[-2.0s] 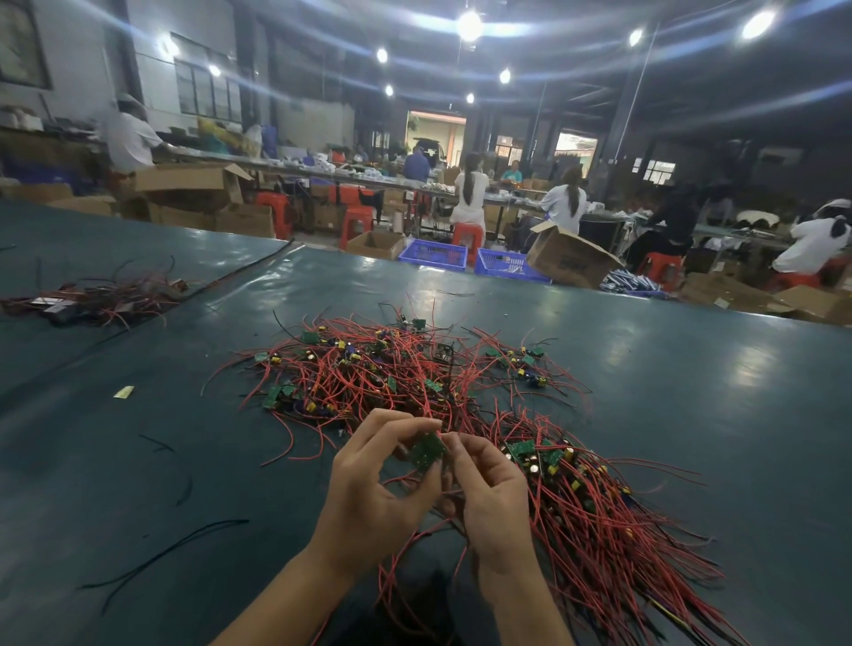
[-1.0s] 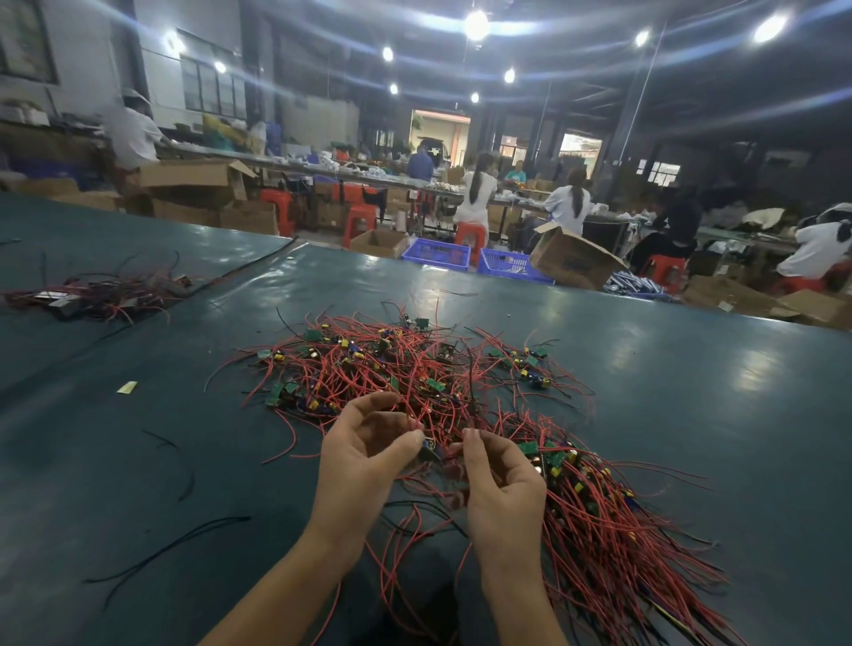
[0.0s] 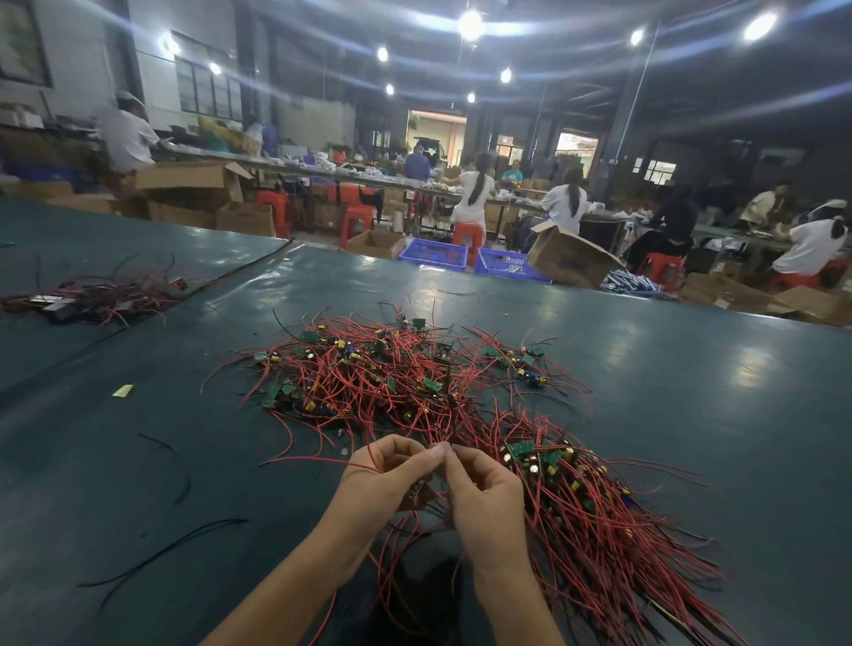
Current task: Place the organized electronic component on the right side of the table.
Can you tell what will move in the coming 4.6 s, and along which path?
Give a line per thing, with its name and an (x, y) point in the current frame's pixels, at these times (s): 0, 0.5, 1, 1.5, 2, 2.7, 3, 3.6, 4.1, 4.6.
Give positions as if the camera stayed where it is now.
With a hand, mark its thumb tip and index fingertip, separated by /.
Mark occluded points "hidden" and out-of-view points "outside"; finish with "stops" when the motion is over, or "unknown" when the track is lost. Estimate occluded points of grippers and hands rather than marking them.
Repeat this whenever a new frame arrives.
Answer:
small circuit board with red and black wires: (429, 480) (424, 475) (412, 465) (417, 474) (422, 477) (407, 473) (421, 487) (429, 497) (405, 468) (424, 495)
left hand: (445, 455)/(434, 462) (434, 451)/(440, 472) (437, 460)/(441, 478) (431, 450)/(440, 471) (440, 461)/(441, 490) (434, 464)/(432, 491) (450, 485)/(443, 510) (461, 502)/(455, 527) (430, 461)/(443, 490) (453, 498)/(446, 520)
right hand: (437, 445)/(424, 450) (435, 441)/(422, 452) (430, 461)/(423, 460) (422, 450)/(408, 447) (437, 446)/(421, 466) (431, 450)/(409, 454) (474, 443)/(453, 439) (480, 440)/(464, 426) (422, 452)/(404, 455) (480, 453)/(460, 449)

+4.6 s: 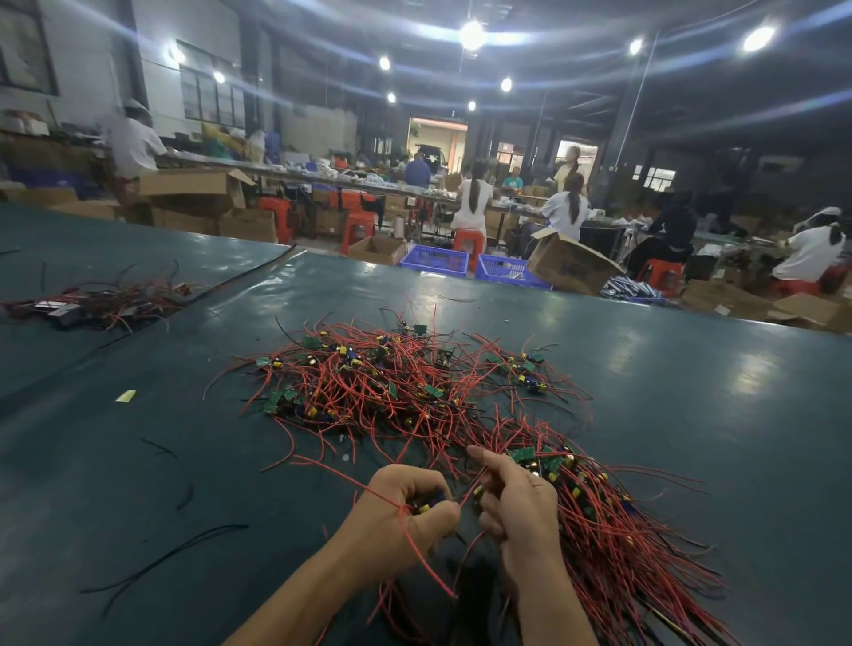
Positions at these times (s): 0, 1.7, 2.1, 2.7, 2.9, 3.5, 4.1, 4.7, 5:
small circuit board with red and black wires: (426, 502) (412, 465) (453, 462) (434, 450) (418, 459) (404, 474) (408, 476) (396, 478) (382, 462)
right hand: (481, 460)/(462, 456) (422, 456)/(403, 466) (447, 444)/(442, 465) (450, 442)/(439, 470) (441, 447)/(431, 475) (443, 447)/(429, 451) (470, 447)/(455, 441) (489, 447)/(478, 435) (431, 454)/(412, 456)

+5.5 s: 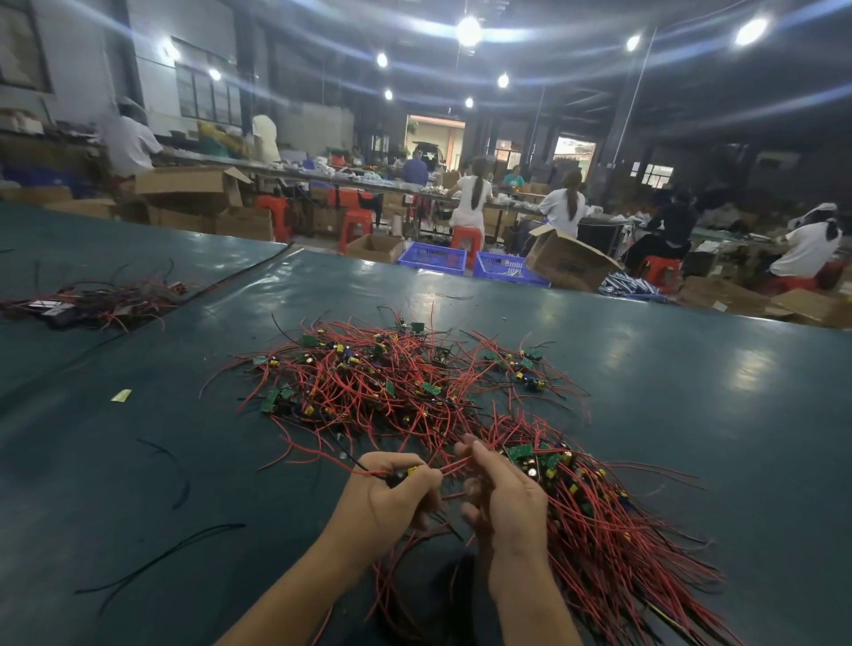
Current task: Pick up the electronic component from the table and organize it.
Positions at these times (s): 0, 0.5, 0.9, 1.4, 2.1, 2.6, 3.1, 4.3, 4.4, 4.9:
small circuit board with red and black wires: (403, 476) (412, 474) (420, 467) (445, 466) (480, 489) hidden hidden hidden hidden hidden
small circuit board with red and black wires: hidden hidden hidden hidden hidden (437, 423) (421, 413) (399, 418) (417, 438) (422, 452)
left hand: (444, 466)/(437, 509) (431, 432)/(448, 486) (397, 413)/(425, 464) (379, 405)/(424, 460) (414, 467)/(409, 449) (428, 434)/(443, 487) (383, 411)/(415, 428) (390, 415)/(410, 409) (415, 428)/(426, 428) (354, 401)/(430, 440)
right hand: (466, 450)/(453, 446) (427, 441)/(397, 474) (456, 436)/(414, 464) (463, 438)/(438, 506) (507, 443)/(485, 441) (437, 445)/(435, 426) (440, 456)/(428, 438) (441, 438)/(418, 453) (441, 438)/(411, 437) (449, 437)/(430, 433)

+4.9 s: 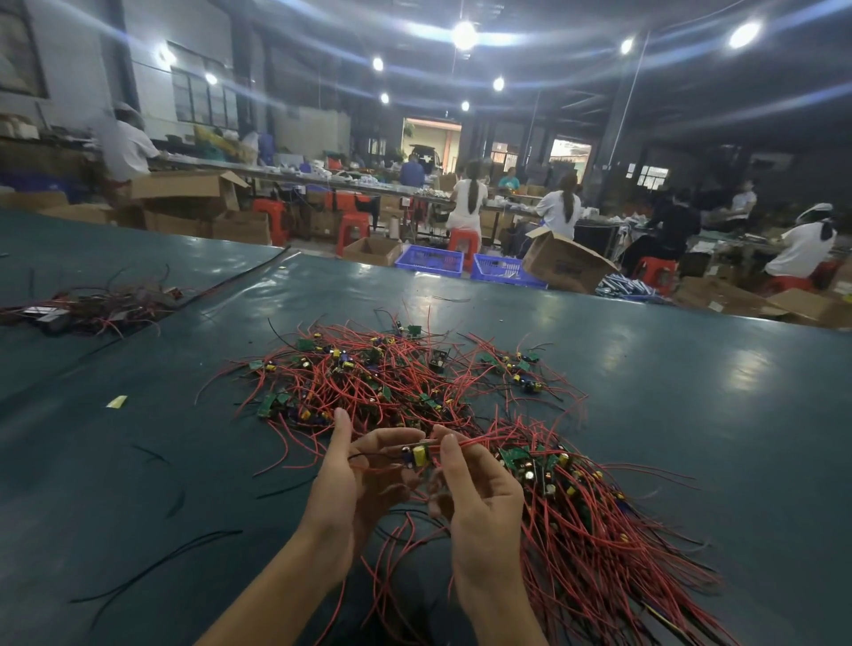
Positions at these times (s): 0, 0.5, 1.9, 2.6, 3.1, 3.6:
small circuit board with red and black wires: (417, 456) (404, 470) (399, 471) (385, 468) (403, 480) (386, 430)
left hand: (348, 406)/(425, 444) (428, 443)/(443, 454) (437, 466)/(435, 481) (425, 453)/(427, 465) (445, 473)/(430, 494) (408, 436)/(413, 425)
right hand: (443, 441)/(424, 437) (432, 446)/(425, 452) (488, 445)/(479, 437) (423, 460)/(417, 453) (457, 455)/(451, 447) (481, 445)/(486, 436)

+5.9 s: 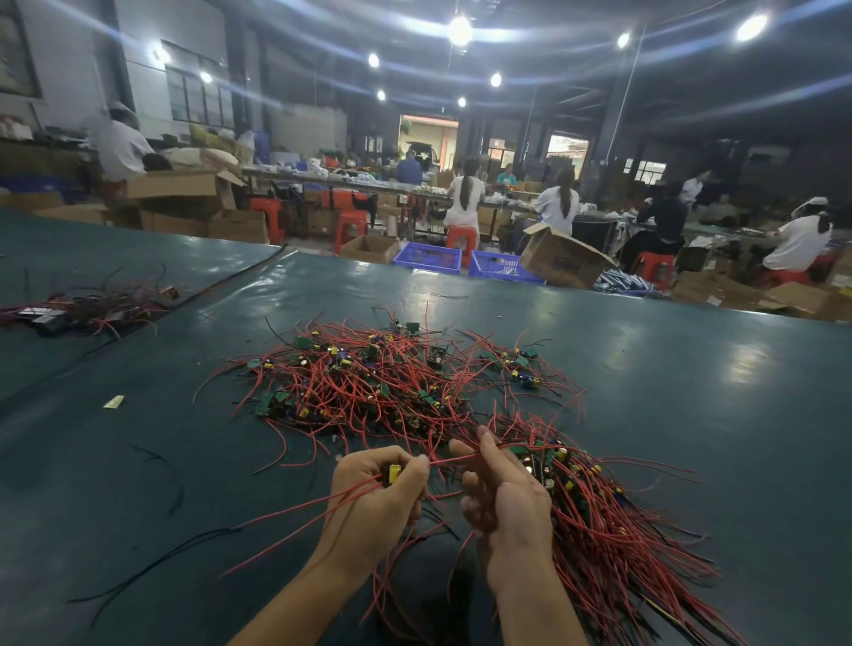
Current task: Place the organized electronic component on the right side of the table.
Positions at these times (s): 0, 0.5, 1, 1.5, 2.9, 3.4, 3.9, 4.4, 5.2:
small circuit board with red and black wires: (393, 473) (378, 457) (513, 450) hidden hidden hidden hidden hidden hidden
small circuit board with blue and yellow parts and red wires: hidden hidden hidden hidden (387, 450) (382, 414) (413, 437) (434, 440) (415, 464)
left hand: (422, 456)/(422, 496) (414, 427)/(422, 466) (472, 519)/(473, 475) (456, 497)/(452, 498) (376, 419)/(395, 456) (373, 433)/(389, 401) (413, 467)/(424, 410) (426, 442)/(415, 410) (430, 449)/(447, 464)
right hand: (472, 437)/(467, 433) (410, 438)/(386, 453) (535, 435)/(514, 437) (558, 430)/(576, 433) (387, 475)/(385, 464) (409, 459)/(413, 479) (427, 441)/(409, 437) (460, 431)/(437, 440) (442, 440)/(417, 443)

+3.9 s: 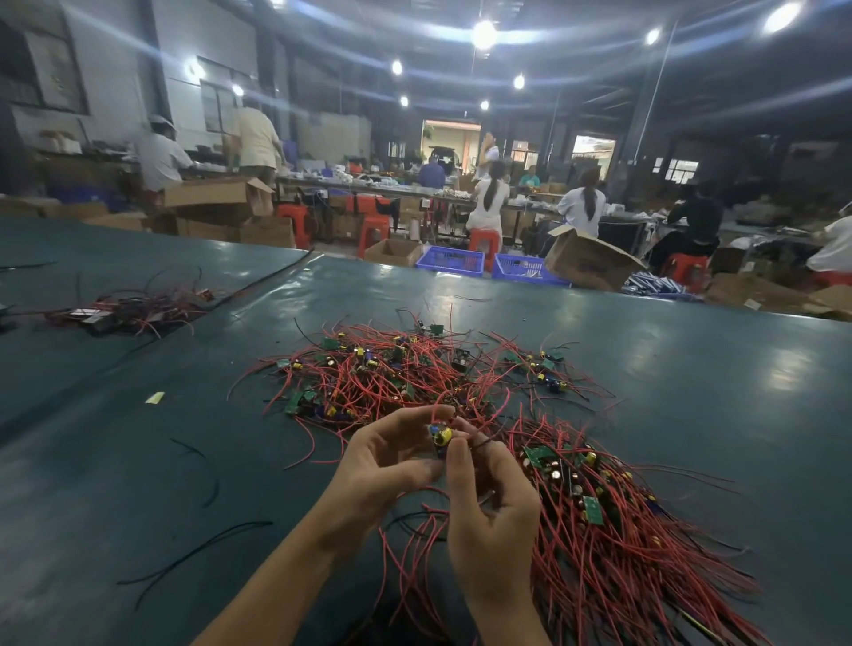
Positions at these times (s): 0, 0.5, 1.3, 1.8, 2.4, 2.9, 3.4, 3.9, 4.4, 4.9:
small circuit board with blue and yellow parts and red wires: (441, 436) (462, 440) (442, 464) (426, 460) (422, 462) (424, 468) (402, 448) (417, 434) (403, 434) (437, 444)
left hand: (441, 466)/(451, 410) (454, 441)/(443, 408) (457, 449)/(474, 465) (457, 452)/(457, 475) (455, 454)/(436, 481) (456, 463)/(446, 484) (435, 445)/(429, 467) (450, 443)/(436, 457) (418, 421)/(412, 441) (421, 441)/(432, 477)
right hand: (455, 440)/(437, 436) (488, 431)/(465, 439) (468, 441)/(443, 443) (462, 441)/(436, 441) (488, 441)/(471, 440) (446, 451)/(436, 449) (466, 439)/(448, 449) (512, 438)/(492, 433) (495, 423)/(449, 440) (457, 433)/(432, 433)

